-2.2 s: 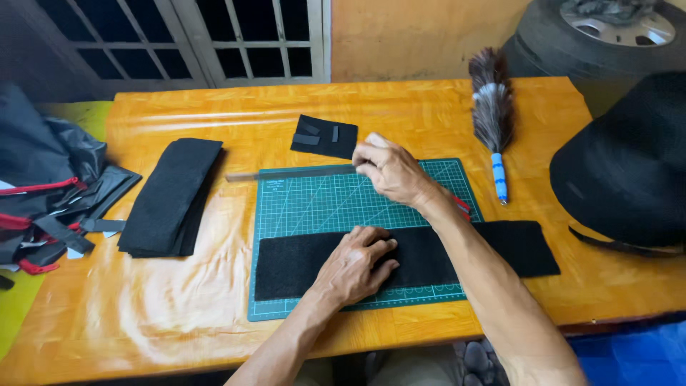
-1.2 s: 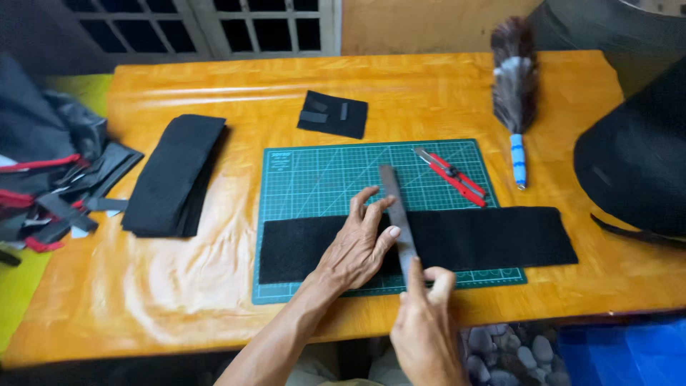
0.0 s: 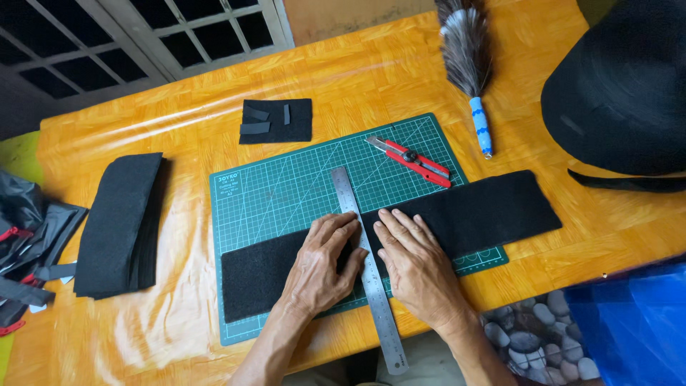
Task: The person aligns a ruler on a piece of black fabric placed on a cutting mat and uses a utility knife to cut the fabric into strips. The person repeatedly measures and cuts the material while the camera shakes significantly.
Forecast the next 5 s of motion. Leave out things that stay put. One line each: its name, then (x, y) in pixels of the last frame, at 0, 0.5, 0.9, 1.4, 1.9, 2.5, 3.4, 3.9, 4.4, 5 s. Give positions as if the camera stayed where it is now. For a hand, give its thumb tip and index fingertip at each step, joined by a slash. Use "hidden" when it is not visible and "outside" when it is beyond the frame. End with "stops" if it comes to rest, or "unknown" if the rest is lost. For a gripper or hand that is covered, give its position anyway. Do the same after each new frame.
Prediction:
right hand: (378, 252)/(372, 224) (380, 253)/(377, 223) (375, 257)/(377, 223) (367, 266)/(379, 222) (365, 268)/(379, 224) (365, 267)/(378, 223) (392, 346)/(399, 324) (378, 356)/(389, 320) (380, 355)/(389, 319) (371, 332)/(373, 272)

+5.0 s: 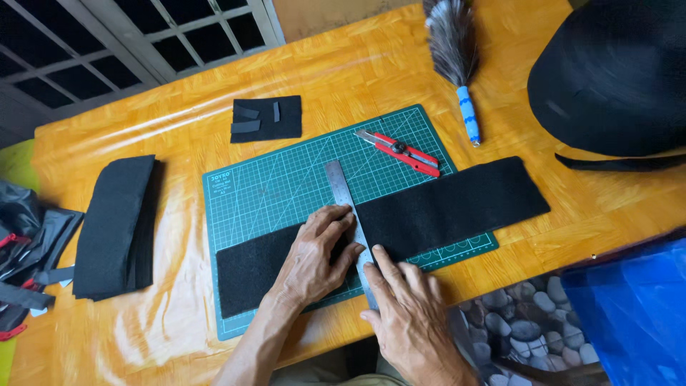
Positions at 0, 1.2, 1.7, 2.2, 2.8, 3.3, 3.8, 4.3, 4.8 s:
red utility knife: (400, 151) (400, 151) (400, 151) (400, 151) (387, 143) (392, 201) (376, 229) (367, 233) (375, 260)
left hand: (360, 245)/(353, 216) (364, 254)/(353, 233) (362, 260)/(352, 223) (365, 259)/(359, 223) (365, 264)/(351, 236) (359, 253)/(350, 230) (366, 259)/(353, 228) (361, 258)/(354, 231) (362, 259)/(352, 236)
right hand: (366, 323)/(365, 263) (365, 316)/(363, 262) (416, 285)/(414, 255) (389, 297)/(387, 280) (386, 149)/(389, 131) (383, 216)/(394, 201) (373, 251)/(378, 204) (371, 256)/(368, 209) (361, 261)/(366, 222)

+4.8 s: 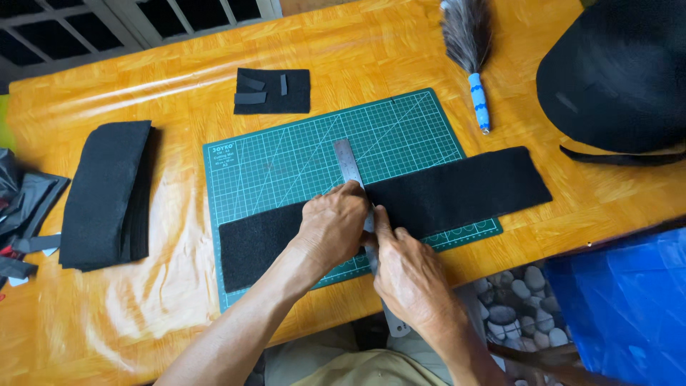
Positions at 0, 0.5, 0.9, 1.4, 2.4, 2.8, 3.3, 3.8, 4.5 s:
red utility knife: (386, 243) (394, 272) (405, 287) (394, 220) hidden hidden (394, 219) (375, 212) hidden
right hand: (373, 243)/(378, 205) (389, 295)/(389, 245) (405, 315)/(400, 259) (388, 236)/(397, 193) (393, 265)/(382, 216) (392, 303)/(392, 251) (389, 240)/(394, 192) (373, 232)/(374, 188) (392, 268)/(384, 222)

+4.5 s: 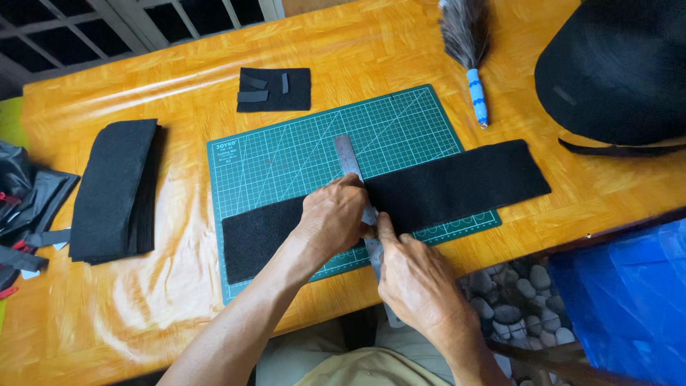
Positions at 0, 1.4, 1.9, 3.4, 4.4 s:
right hand: (391, 258)/(383, 213) (372, 226)/(373, 178) (388, 270)/(385, 224) (384, 240)/(377, 195) (381, 224)/(384, 179)

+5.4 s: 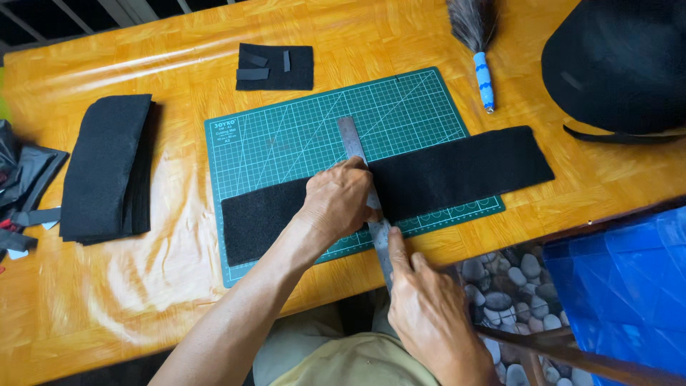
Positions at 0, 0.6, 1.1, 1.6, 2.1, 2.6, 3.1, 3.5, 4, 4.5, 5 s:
red utility knife: hidden (396, 191) (400, 195) (403, 199) (407, 204) (376, 192) (393, 229) (406, 262) (377, 184) (391, 223) (406, 266)
right hand: (402, 279)/(394, 227) (391, 209)/(395, 164) (378, 210)/(378, 164) (398, 269)/(393, 222) (404, 230)/(408, 177) (379, 211)/(374, 166) (399, 263)/(393, 215) (405, 286)/(401, 233) (379, 204)/(373, 158) (395, 239)/(388, 198) (406, 287)/(402, 234)

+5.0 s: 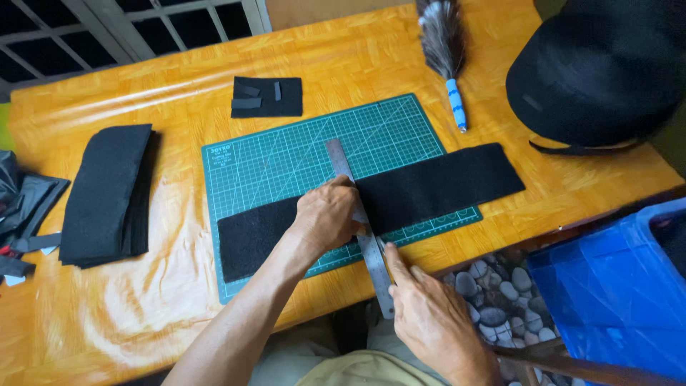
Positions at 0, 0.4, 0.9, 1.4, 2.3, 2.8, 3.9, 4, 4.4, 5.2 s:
red utility knife: (393, 273) (378, 196) (388, 233) (398, 273) (423, 278) (421, 280) (422, 278) (424, 276) (377, 203) (372, 218)
right hand: (394, 294)/(388, 244) (376, 207)/(374, 174) (374, 228)/(363, 189) (394, 296)/(393, 243) (381, 324)/(431, 246) (383, 329)/(428, 249) (386, 331)/(428, 249) (395, 314)/(429, 245) (374, 220)/(377, 178) (378, 238)/(370, 200)

